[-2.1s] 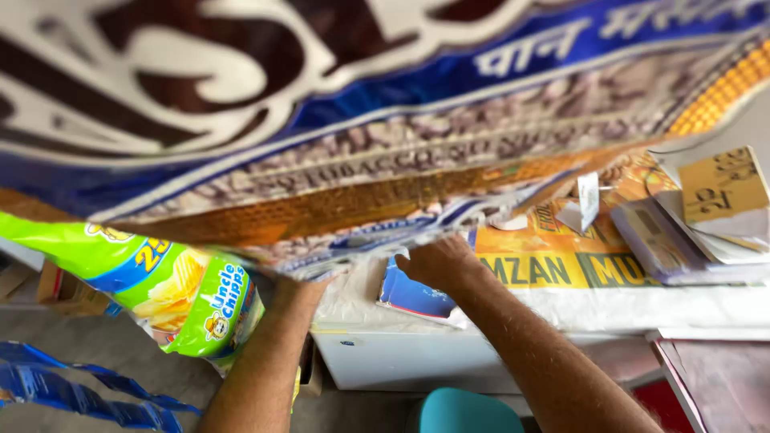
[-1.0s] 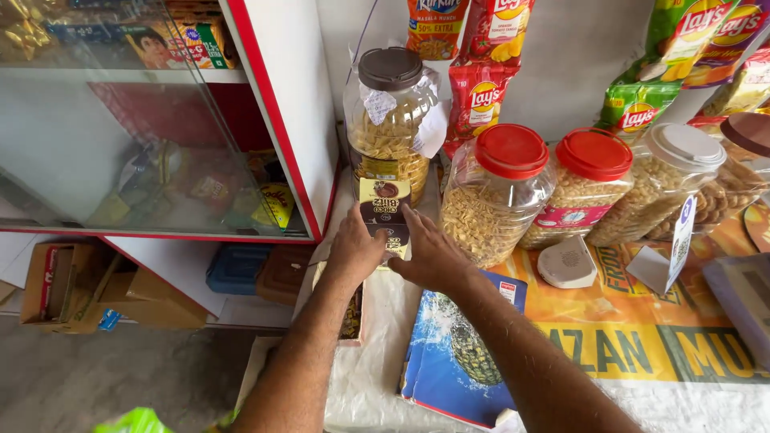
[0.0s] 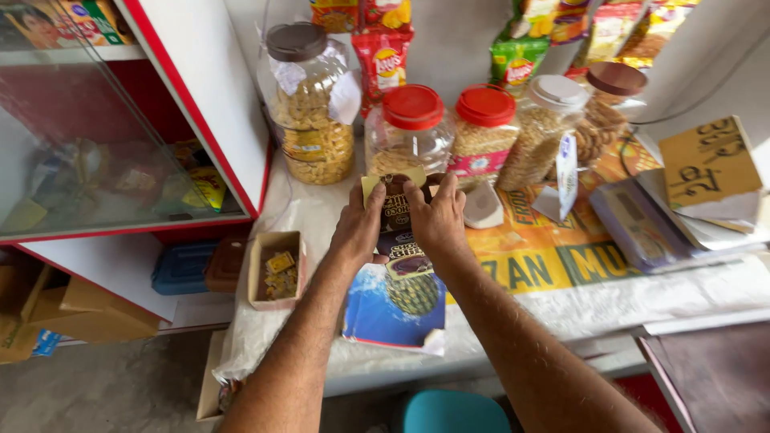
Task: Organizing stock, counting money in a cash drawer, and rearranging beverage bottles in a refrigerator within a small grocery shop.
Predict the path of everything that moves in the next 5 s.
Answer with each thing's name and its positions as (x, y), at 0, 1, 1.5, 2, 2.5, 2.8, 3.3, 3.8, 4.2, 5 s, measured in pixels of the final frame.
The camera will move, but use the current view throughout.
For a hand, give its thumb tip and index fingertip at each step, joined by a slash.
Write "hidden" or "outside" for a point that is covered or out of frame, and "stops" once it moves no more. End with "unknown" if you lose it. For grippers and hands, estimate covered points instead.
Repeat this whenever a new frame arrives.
brown and cream Choco Blitz box: (399, 226) (501, 423) outside outside outside outside outside outside outside hidden
left hand: (382, 184)/(363, 178) (520, 384)/(478, 329) outside/(520, 415) outside outside outside outside outside outside unknown
right hand: (406, 187)/(436, 182) (559, 381)/(546, 369) outside outside outside outside outside outside unknown

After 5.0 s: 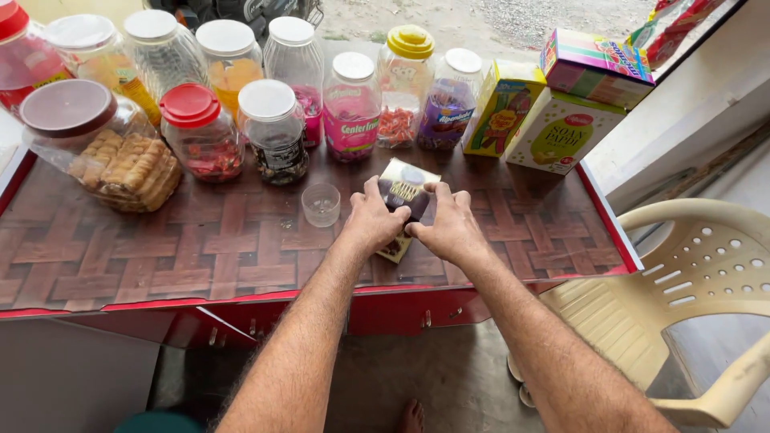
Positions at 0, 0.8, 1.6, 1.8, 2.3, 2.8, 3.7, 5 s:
brown and cream Choco Blitz box: (403, 207) (408, 203) (453, 178) (455, 170) (440, 162) (438, 151) (456, 173) (522, 189)
left hand: (407, 210)/(371, 173) (401, 218)/(396, 161) (456, 169)/(469, 133) (446, 158)/(464, 123) (423, 136)/(416, 127) (427, 137)/(420, 127) (469, 170)/(444, 134) (538, 211)/(489, 163)
right hand: (409, 230)/(428, 188) (422, 218)/(429, 172) (452, 189)/(485, 136) (443, 180)/(486, 134) (448, 159)/(468, 133) (453, 162)/(462, 127) (474, 178)/(486, 157) (544, 202)/(536, 181)

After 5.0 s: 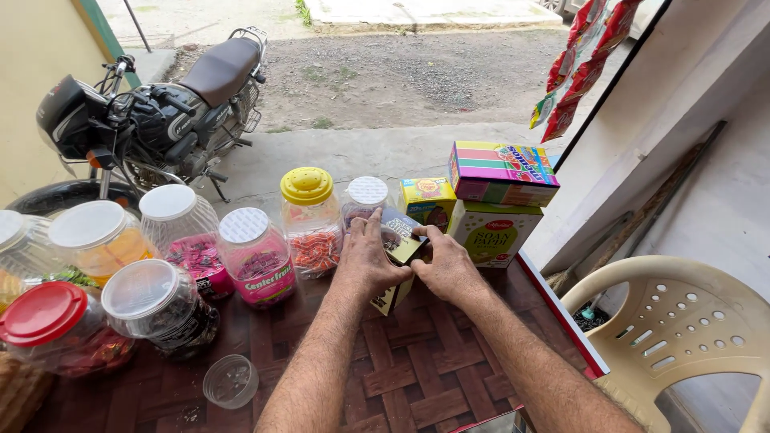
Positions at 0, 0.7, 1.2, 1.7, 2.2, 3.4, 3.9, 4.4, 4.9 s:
brown and cream Choco Blitz box: (396, 259) (287, 364) (361, 229) (376, 202) (405, 167) (212, 114) (212, 114) (212, 114) hidden
left hand: (411, 273)/(374, 208) (299, 376)/(260, 326) (362, 243)/(333, 195) (367, 225)/(349, 182) (373, 181)/(360, 147) (143, 292)/(121, 267) (23, 374)/outside outside outside
right hand: (419, 263)/(418, 230) (299, 369)/(299, 334) (373, 238)/(376, 206) (377, 225)/(391, 193) (385, 190)/(402, 165) (167, 287)/(157, 258) (40, 373)/(18, 344) outside outside

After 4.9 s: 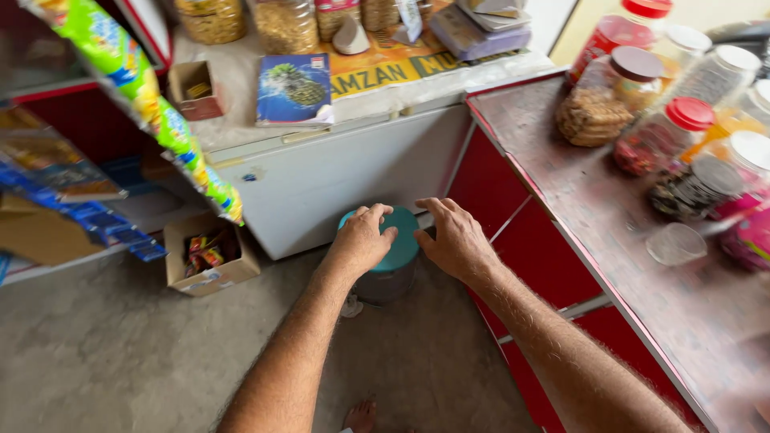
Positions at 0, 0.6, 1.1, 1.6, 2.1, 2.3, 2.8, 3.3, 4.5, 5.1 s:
left hand: (395, 230)/(388, 209) (368, 227)/(357, 207) (325, 229)/(318, 205) (239, 237)/(226, 216) (227, 238)/(201, 226) (234, 233)/(207, 218) (206, 242)/(181, 224) (143, 243)/(125, 226) (29, 200)/(10, 183) outside
right hand: (415, 233)/(420, 198) (390, 218)/(390, 189) (329, 227)/(327, 201) (241, 239)/(223, 207) (246, 230)/(215, 199) (245, 227)/(210, 193) (214, 249)/(178, 213) (149, 253)/(120, 214) (48, 202)/(35, 161) outside/(1, 135)

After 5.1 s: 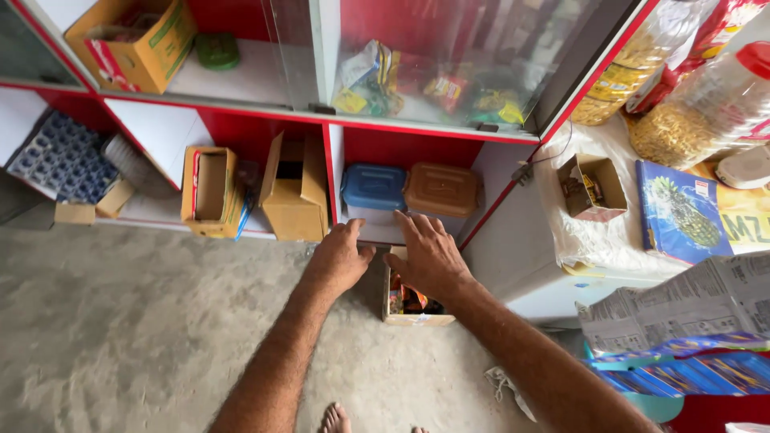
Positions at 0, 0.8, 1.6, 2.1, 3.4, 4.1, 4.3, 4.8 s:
left hand: (374, 250)/(359, 219) (355, 227)/(343, 202) (360, 242)/(346, 213) (355, 252)/(344, 220) (391, 307)/(382, 273) (455, 357)/(445, 317) (459, 359)/(450, 320) (460, 368)/(445, 322)
right hand: (388, 261)/(403, 210) (374, 237)/(384, 194) (381, 252)/(395, 204) (373, 265)/(388, 217) (411, 335)/(424, 289) (479, 388)/(498, 335) (476, 387)/(501, 327) (466, 391)/(492, 338)

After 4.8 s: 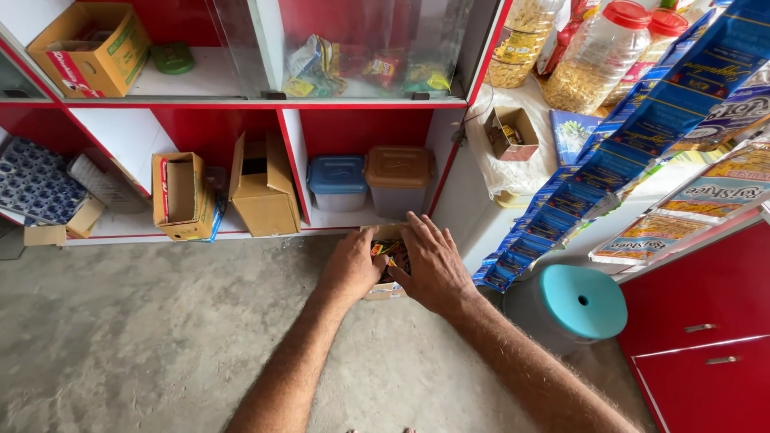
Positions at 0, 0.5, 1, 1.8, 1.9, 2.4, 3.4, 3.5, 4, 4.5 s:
left hand: (386, 259)/(372, 227) (378, 257)/(364, 223) (373, 255)/(359, 222) (374, 262)/(363, 230) (373, 263)/(362, 230) (365, 258)/(359, 232) (361, 259)/(352, 225) (361, 259)/(352, 225) (364, 258)/(355, 226) (376, 251)/(367, 221)
right hand: (389, 270)/(406, 225) (379, 267)/(397, 213) (375, 269)/(391, 224) (374, 275)/(386, 226) (374, 276)/(387, 227) (366, 273)/(380, 226) (365, 273)/(372, 225) (366, 272)/(374, 223) (367, 270)/(377, 227) (379, 263)/(388, 217)

